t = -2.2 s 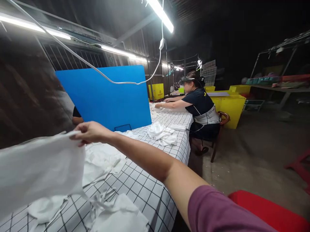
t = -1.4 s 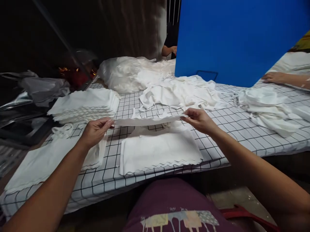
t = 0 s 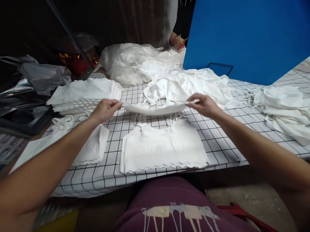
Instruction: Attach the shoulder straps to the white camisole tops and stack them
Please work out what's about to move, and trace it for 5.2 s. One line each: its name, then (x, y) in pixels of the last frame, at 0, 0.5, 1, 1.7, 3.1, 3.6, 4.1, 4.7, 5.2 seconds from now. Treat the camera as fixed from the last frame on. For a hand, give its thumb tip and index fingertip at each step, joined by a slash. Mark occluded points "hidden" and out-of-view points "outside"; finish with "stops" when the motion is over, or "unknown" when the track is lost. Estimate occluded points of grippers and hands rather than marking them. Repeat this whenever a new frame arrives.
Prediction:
white camisole top with straps: (154, 110) (163, 135) (167, 144) (168, 144) (162, 148) (161, 147) (156, 142) (159, 147) (159, 148)
left hand: (123, 103)/(123, 107) (120, 149)/(125, 145) (129, 170)/(130, 164) (126, 144)/(125, 146) (153, 136)/(152, 129) (191, 146)/(190, 130) (191, 146)/(191, 131) (186, 129)/(190, 124) (190, 132)/(187, 137)
right hand: (185, 104)/(186, 104) (205, 141)/(200, 141) (211, 159)/(203, 154) (208, 158)/(202, 152) (202, 157)/(200, 158) (171, 111)/(176, 113) (168, 78)/(168, 81) (193, 122)/(187, 119) (193, 123)/(187, 121)

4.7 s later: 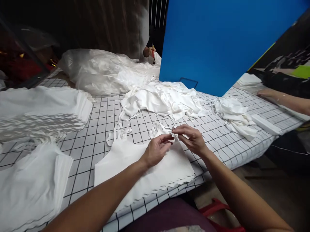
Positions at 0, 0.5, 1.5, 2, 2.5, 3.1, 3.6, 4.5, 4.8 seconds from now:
white camisole top with straps: (145, 170) (145, 171) (145, 168) (145, 168) (145, 168) (150, 163) (149, 163) (148, 171) (148, 171)
left hand: (172, 143)/(175, 137) (176, 146)/(174, 151) (170, 148)/(168, 154) (169, 144)/(166, 149) (160, 135)/(158, 139) (166, 137)/(160, 143) (167, 138)/(165, 144) (160, 151)/(157, 149) (161, 150)/(158, 151)
right hand: (178, 135)/(172, 133) (178, 136)/(172, 134) (170, 148)/(168, 143) (172, 150)/(165, 141) (168, 148)/(167, 144) (161, 102)/(166, 108) (158, 106)/(162, 112) (161, 143)/(161, 144) (160, 144)/(160, 145)

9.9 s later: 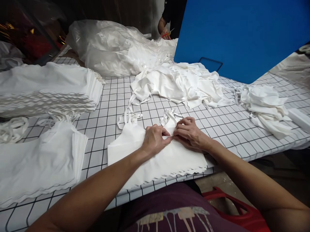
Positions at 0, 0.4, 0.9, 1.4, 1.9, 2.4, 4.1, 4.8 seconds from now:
white camisole top with straps: (156, 157) (156, 156) (157, 156) (156, 156) (156, 152) (160, 154) (155, 156) (144, 162)
left hand: (172, 137)/(170, 139) (171, 137)/(170, 139) (171, 136)/(171, 137) (173, 137)/(171, 138) (172, 138)/(170, 132) (178, 141)/(177, 126) (147, 131)/(147, 122) (142, 133)/(143, 118)
right hand: (175, 136)/(175, 136) (176, 132)/(177, 136) (170, 131)/(175, 133) (174, 129)/(175, 131) (162, 100)/(166, 100) (168, 110)/(170, 103) (116, 81)/(116, 82) (129, 142)/(143, 138)

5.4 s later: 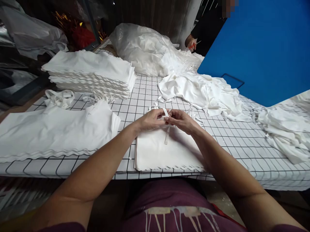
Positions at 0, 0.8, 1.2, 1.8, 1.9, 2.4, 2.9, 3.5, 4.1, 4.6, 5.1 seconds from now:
left hand: (169, 122)/(172, 120) (160, 102)/(160, 108) (157, 107)/(153, 103) (166, 119)/(166, 121) (165, 121)/(166, 122) (162, 134)/(161, 130) (163, 137)/(159, 134) (161, 135)/(159, 135) (159, 136)/(158, 135) (164, 134)/(162, 135) (162, 135)/(161, 134)
right hand: (165, 118)/(170, 121) (178, 125)/(172, 128) (173, 114)/(176, 119) (172, 111)/(173, 111) (170, 113)/(169, 109) (167, 122)/(167, 124) (164, 128)/(163, 129) (165, 131)/(164, 132) (165, 129)/(164, 130) (169, 132)/(167, 133) (167, 129)/(167, 130)

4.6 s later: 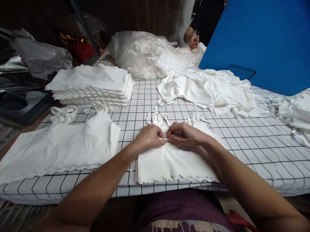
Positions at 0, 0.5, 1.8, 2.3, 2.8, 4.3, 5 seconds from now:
white camisole top with straps: (176, 159) (176, 158) (177, 159) (178, 158) (179, 159) (200, 178) (13, 77)
small stack of white camisole tops: (175, 162) (175, 162) (175, 162) (175, 162) (175, 162) (204, 201) (20, 87)
left hand: (165, 142)/(163, 142) (163, 143)/(162, 142) (165, 142)/(164, 143) (167, 141)/(165, 141) (167, 141)/(167, 143) (150, 166)/(141, 145) outside

